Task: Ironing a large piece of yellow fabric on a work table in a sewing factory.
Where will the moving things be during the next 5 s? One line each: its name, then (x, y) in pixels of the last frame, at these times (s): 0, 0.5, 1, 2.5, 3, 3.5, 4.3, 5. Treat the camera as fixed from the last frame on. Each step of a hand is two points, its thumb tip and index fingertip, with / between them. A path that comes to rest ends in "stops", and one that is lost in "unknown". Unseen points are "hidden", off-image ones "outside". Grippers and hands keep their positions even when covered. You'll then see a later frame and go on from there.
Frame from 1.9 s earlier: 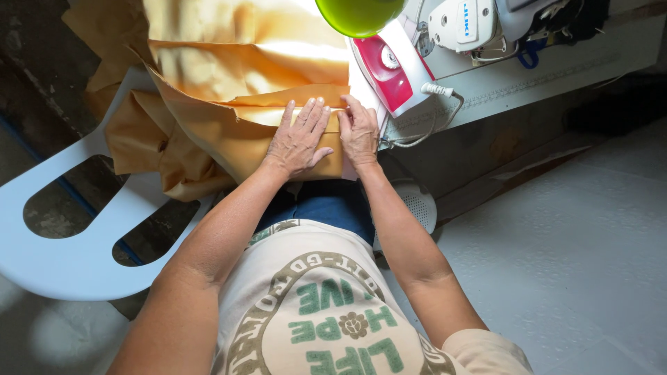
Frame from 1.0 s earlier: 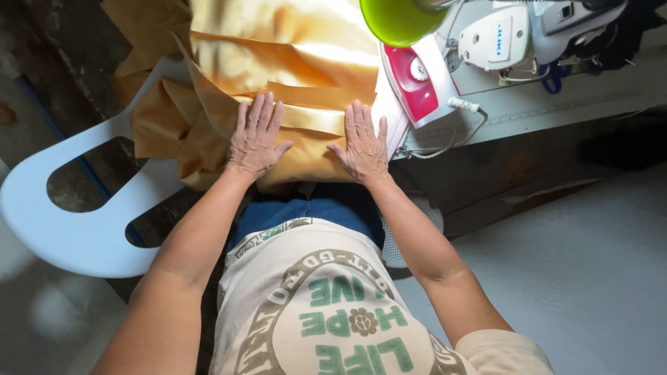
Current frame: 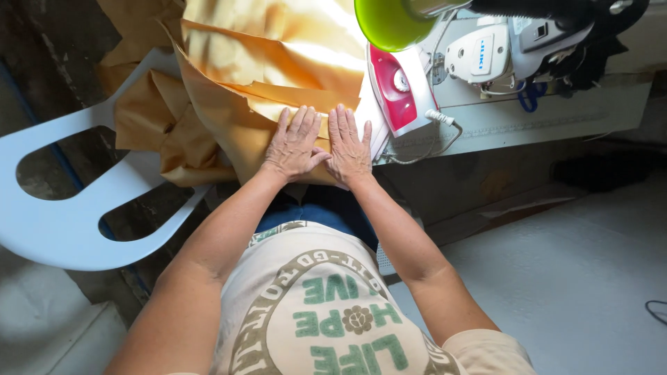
pink and white iron: (401, 89) (401, 89) (400, 82) (336, 126) (309, 117) (304, 110) (291, 104) (297, 103)
large yellow satin fabric: (271, 83) (273, 93) (281, 98) (282, 84) (279, 66) (274, 56) (280, 54) (273, 58)
left hand: (331, 156)/(319, 115) (340, 149)/(325, 113) (344, 152)/(329, 117) (290, 127)/(269, 98) (249, 97)/(242, 101) (239, 87)/(232, 94) (234, 83)/(230, 94) (234, 83)/(215, 83)
right hand: (314, 149)/(331, 111) (333, 156)/(347, 120) (395, 86)/(422, 56) (329, 133)/(321, 106) (294, 126)/(287, 98) (289, 123)/(280, 93) (279, 117)/(272, 88) (284, 115)/(280, 85)

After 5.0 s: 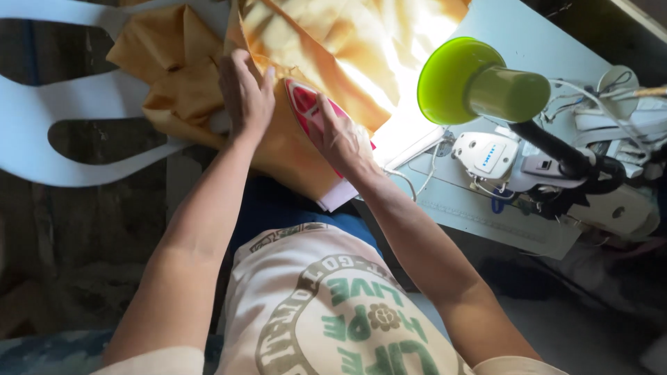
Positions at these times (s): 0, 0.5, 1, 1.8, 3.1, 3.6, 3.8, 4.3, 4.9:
pink and white iron: (322, 120) (367, 171) (340, 146) (323, 132) (346, 140) (388, 183) (419, 219) (504, 256) (516, 237)
large yellow satin fabric: (323, 73) (316, 96) (319, 89) (326, 77) (312, 88) (311, 94) (305, 96) (307, 96) (294, 91)
left hand: (277, 76)/(259, 66) (325, 152)/(316, 110) (287, 84)/(262, 82) (266, 85)/(262, 90) (273, 88)/(264, 92) (277, 88)/(266, 84) (276, 88)/(270, 89) (273, 83)/(263, 90) (272, 84)/(263, 78)
right hand: (311, 127)/(320, 100) (360, 170)/(370, 146) (328, 151)/(335, 120) (309, 136)/(315, 106) (331, 149)/(341, 119) (377, 189)/(388, 165) (410, 224)/(425, 217) (497, 260)/(512, 270) (495, 242)/(499, 259)

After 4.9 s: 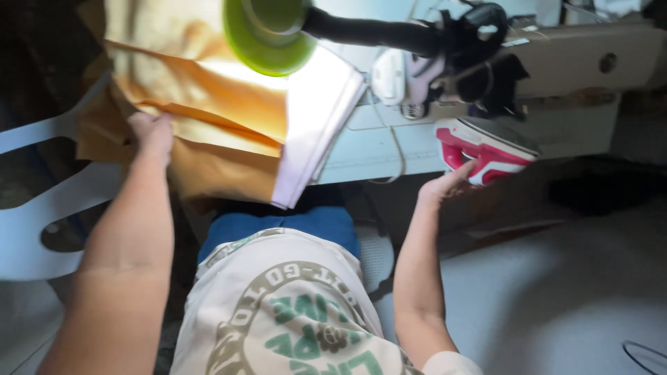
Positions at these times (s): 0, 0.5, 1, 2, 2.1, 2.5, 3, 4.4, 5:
pink and white iron: (486, 152) (463, 151) stops
large yellow satin fabric: (198, 109) (208, 104) (215, 93) (215, 78) (214, 78) (205, 69) (204, 77) (218, 86) (222, 69)
left hand: (170, 112)/(161, 111) (164, 121)/(163, 122) (205, 120)/(199, 123) (111, 59)/(113, 73) (101, 32)/(97, 26) (106, 14)/(114, 16) (220, 154)/(201, 117) (244, 158)/(243, 127) (243, 161)/(237, 125)
right hand: (469, 167)/(489, 183) (325, 127)/(343, 121) (335, 103)/(343, 104) (348, 112)/(358, 118) (355, 113)/(362, 120) (274, 89)/(292, 69) (211, 53)/(223, 52) (234, 152)/(238, 128) (231, 162)/(246, 134)

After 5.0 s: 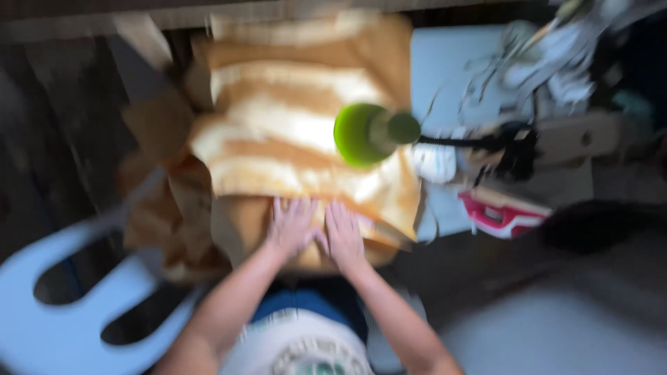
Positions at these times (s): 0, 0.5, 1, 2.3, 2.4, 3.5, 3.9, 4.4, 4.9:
pink and white iron: (502, 213) (502, 213) (493, 209) (347, 225) (344, 223) (320, 201) (303, 192) (346, 216) (344, 214)
large yellow satin fabric: (307, 156) (318, 158) (311, 185) (299, 182) (300, 183) (299, 169) (292, 168) (298, 175) (298, 176)
left hand: (318, 228)/(316, 199) (323, 218)/(320, 197) (328, 234)/(326, 204) (307, 214)/(296, 188) (304, 213)/(295, 185) (234, 136)/(229, 130) (228, 130)/(216, 127) (298, 184)/(286, 176) (289, 185)/(285, 178)
right hand: (315, 230)/(327, 206) (449, 204)/(490, 203) (474, 227)/(492, 229) (332, 224)/(333, 202) (330, 222)/(332, 200) (310, 206)/(313, 187) (295, 198)/(298, 175) (335, 219)/(339, 196) (332, 218)/(334, 194)

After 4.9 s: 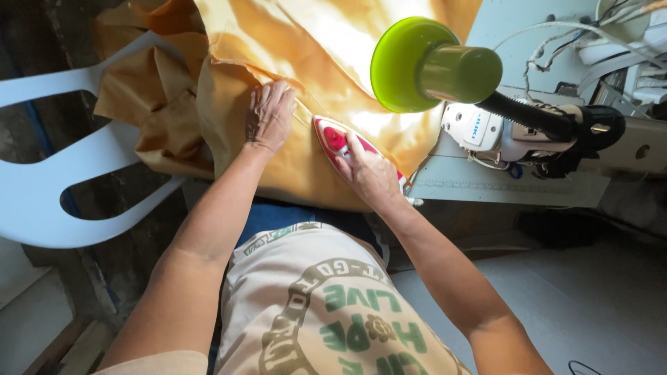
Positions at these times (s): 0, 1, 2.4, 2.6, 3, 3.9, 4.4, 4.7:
pink and white iron: (352, 156) (327, 132) (353, 165) (339, 145) (358, 164) (522, 216) (516, 191) (511, 192)
large yellow satin fabric: (307, 94) (303, 87) (308, 99) (308, 101) (314, 99) (323, 121) (322, 116) (317, 102)
left hand: (295, 102)/(291, 92) (273, 95)/(284, 77) (265, 100)/(284, 75) (267, 102)/(285, 76) (321, 110)/(288, 72) (325, 129)/(297, 85) (321, 134)/(296, 89) (312, 133)/(292, 91)
right hand: (336, 157)/(345, 129) (312, 132)/(324, 112) (339, 163)/(353, 139) (323, 149)/(336, 126) (342, 166)/(359, 140) (518, 221)/(526, 241) (507, 199)/(504, 213) (441, 191)/(460, 195)

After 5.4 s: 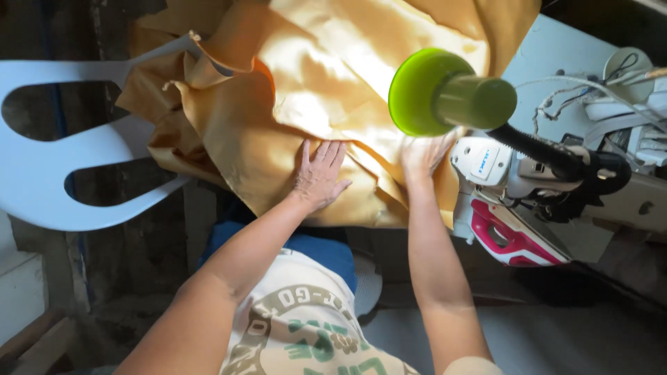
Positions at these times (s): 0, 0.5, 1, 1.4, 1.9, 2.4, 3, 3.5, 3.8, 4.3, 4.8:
pink and white iron: (516, 235) (516, 235) (516, 235) (516, 235) (516, 235) (516, 235) (521, 242) (370, 195) (353, 156) (355, 156) (361, 156)
large yellow satin fabric: (328, 115) (328, 119) (326, 115) (326, 115) (325, 115) (335, 124) (332, 135) (324, 123) (320, 113) (332, 111) (334, 112)
left hand: (349, 186)/(345, 148) (320, 197)/(321, 148) (322, 166)/(333, 126) (324, 170)/(328, 136) (323, 164)/(333, 134) (323, 159)/(330, 121) (325, 161)/(332, 124) (322, 158)/(328, 122) (313, 128)/(314, 106) (297, 83)/(278, 68) (296, 92)/(279, 94)
right hand: (410, 124)/(428, 108) (342, 79)/(352, 71) (343, 77)/(354, 67) (345, 78)/(356, 68) (319, 142)/(337, 122) (345, 171)/(366, 154) (504, 243)/(525, 249) (362, 183)/(370, 164) (335, 148)/(344, 129) (337, 151)/(346, 129) (342, 153)/(351, 132)

